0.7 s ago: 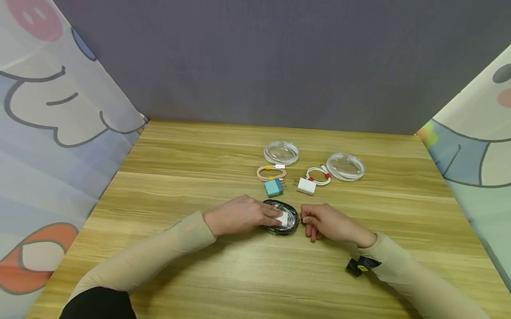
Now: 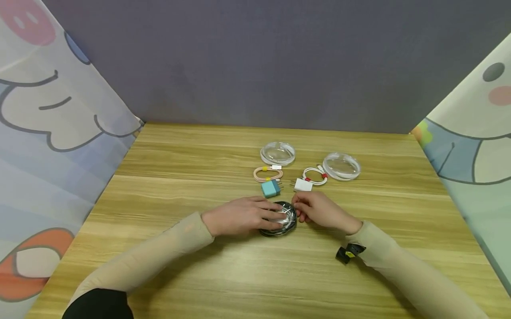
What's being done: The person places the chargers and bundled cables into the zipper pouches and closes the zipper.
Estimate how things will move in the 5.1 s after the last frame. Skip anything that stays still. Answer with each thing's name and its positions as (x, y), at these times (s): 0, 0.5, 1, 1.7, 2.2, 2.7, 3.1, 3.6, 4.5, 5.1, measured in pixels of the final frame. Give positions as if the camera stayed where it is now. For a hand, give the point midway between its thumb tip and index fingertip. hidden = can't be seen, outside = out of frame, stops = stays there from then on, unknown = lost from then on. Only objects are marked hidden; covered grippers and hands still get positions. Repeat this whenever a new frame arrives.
black-rimmed zipper pouch: (279, 219) (278, 219) (278, 219) (278, 218) (272, 218) (253, 214) (232, 204) (212, 189) (204, 179) (199, 179)
left hand: (273, 232) (271, 231) (270, 232) (271, 232) (264, 232) (245, 227) (221, 214) (201, 199) (211, 187) (249, 178)
right hand: (296, 211) (301, 217) (301, 230) (298, 234) (302, 225) (306, 218) (308, 211) (308, 201) (306, 179) (298, 161)

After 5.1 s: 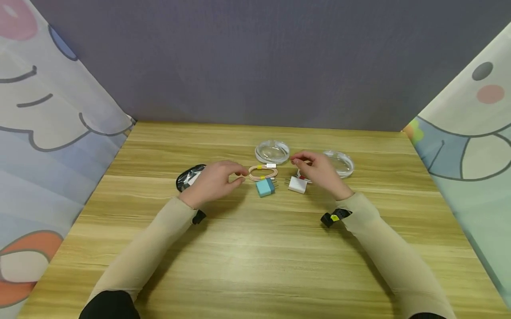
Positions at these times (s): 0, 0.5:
left hand: (244, 177) (257, 168)
right hand: (293, 160) (288, 150)

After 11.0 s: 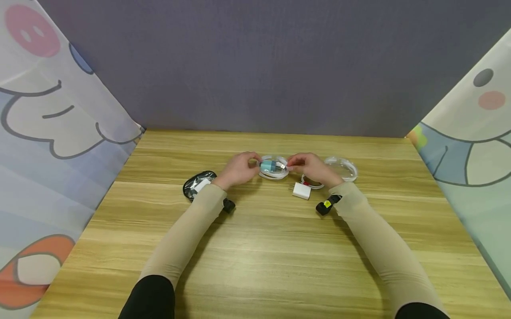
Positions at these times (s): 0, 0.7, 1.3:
clear white-rimmed zipper pouch: (273, 167) (273, 167) (269, 177)
blue charger: (269, 166) (268, 167) (265, 177)
left hand: (261, 166) (266, 166) (261, 180)

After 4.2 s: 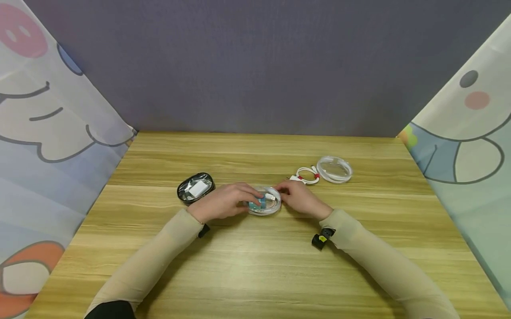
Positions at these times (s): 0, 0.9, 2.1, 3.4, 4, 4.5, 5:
right hand: (275, 195) (275, 193) (279, 196) (285, 197) (282, 191) (284, 193) (288, 198)

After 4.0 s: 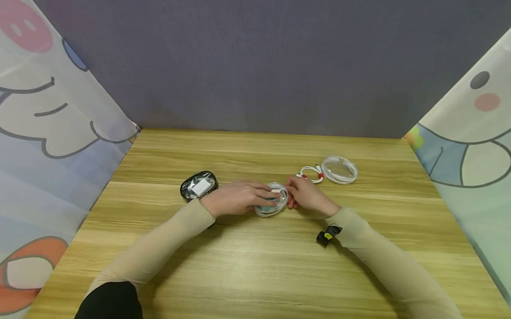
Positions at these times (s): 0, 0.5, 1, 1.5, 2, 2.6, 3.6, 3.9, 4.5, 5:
right hand: (286, 192) (288, 194) (291, 199) (293, 205) (290, 211) (283, 217) (286, 194) (288, 196) (290, 209) (287, 218)

